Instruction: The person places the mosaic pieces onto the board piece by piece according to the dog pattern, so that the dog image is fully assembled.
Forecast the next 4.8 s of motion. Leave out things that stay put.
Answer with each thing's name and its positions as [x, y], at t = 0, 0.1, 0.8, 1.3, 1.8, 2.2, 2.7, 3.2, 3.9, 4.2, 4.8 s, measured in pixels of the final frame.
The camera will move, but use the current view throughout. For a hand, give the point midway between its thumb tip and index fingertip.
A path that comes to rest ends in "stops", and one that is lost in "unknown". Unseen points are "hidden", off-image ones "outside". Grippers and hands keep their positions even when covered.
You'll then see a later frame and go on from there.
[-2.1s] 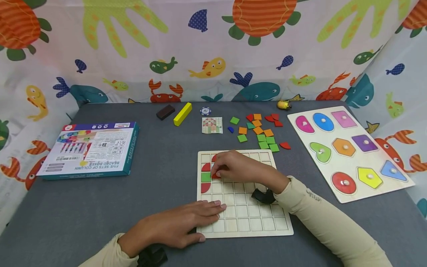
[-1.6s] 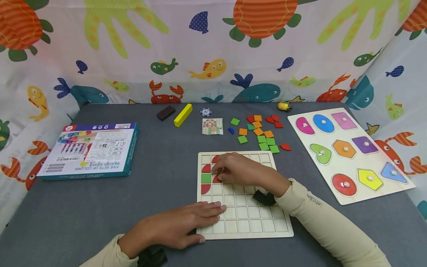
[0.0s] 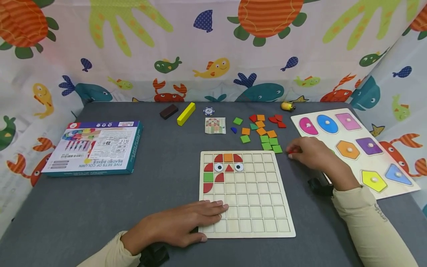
red quarter-circle tile: [289, 151] [285, 151] [233, 172] [220, 187] stops
orange square tile: [272, 133] [272, 133] [272, 133] [272, 133] [272, 133] [272, 134] [272, 134] [274, 136] [275, 136] [265, 138] [234, 178]
right hand: [287, 154] [283, 154] [232, 173] [219, 185] [232, 168] [254, 142] [270, 132] [272, 134] [274, 135] [264, 137] [234, 173]

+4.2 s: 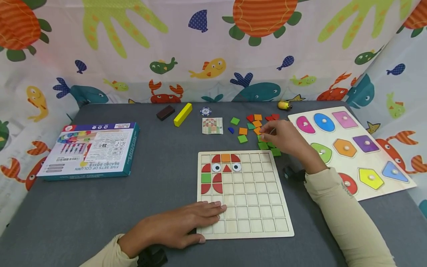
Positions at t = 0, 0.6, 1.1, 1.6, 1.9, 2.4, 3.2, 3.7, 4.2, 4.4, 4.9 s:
orange square tile: [262, 137] [231, 178] [227, 189] stops
red quarter-circle tile: [279, 124] [279, 124] [279, 124] [279, 124] [279, 124] [278, 125] [261, 138] [238, 175] [236, 178] stops
right hand: [262, 137] [231, 174] [227, 185] [231, 177] [252, 147] [279, 122] [260, 137] [238, 170] [240, 164] [251, 142] [268, 120]

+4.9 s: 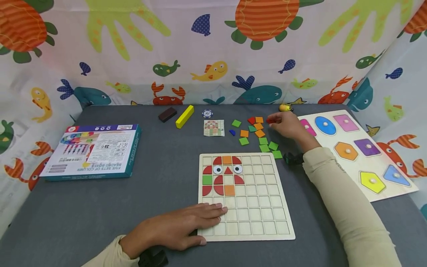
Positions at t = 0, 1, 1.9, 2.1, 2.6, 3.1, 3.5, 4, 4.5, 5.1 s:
red quarter-circle tile: [270, 122] [276, 133] [241, 190] stops
green square tile: [277, 154] [277, 154] [277, 154] [277, 154] [277, 154] [277, 154] [278, 155] [280, 157] [263, 160] [230, 202]
right hand: [269, 123] [276, 132] [242, 186] [239, 186] [238, 192] [239, 185] [264, 158] [280, 155] [262, 160] [230, 197]

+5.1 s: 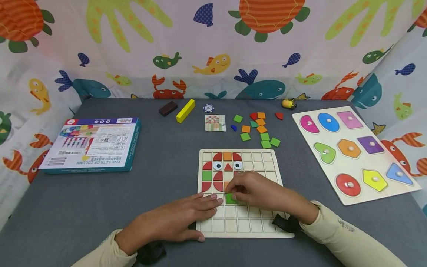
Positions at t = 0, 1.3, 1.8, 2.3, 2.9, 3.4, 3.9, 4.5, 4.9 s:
green square tile: [275, 142] [276, 143] [253, 159] [231, 210] stops
green square tile: [266, 145] [266, 145] [266, 145] [266, 145] [266, 144] [265, 144] [255, 149] [230, 218] [230, 225]
right hand: [231, 193] [275, 142] [253, 157] [231, 204] [250, 158] [266, 142] [255, 149] [229, 214] [228, 219]

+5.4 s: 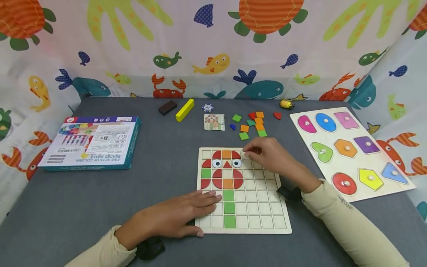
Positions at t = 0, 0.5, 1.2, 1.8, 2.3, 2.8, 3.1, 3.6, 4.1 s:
orange square tile: [260, 128] [258, 127] [257, 131] [242, 189] [240, 196] stops
orange square tile: [244, 128] [244, 128] [244, 128] [244, 128] [244, 128] [244, 128] [244, 128] [246, 133] [250, 135]
right hand: [246, 155] [260, 127] [257, 129] [241, 186] [239, 186] [246, 137] [246, 129] [247, 133] [250, 134]

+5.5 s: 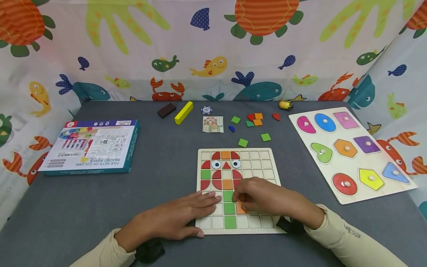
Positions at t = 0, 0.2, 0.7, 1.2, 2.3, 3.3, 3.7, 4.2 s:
red quarter-circle tile: [276, 116] [276, 116] [276, 116] [276, 116] [276, 116] [265, 125] [251, 140] [246, 161]
right hand: [240, 203] [238, 203] [257, 147] [264, 129] [270, 117] [263, 127] [251, 143] [246, 162]

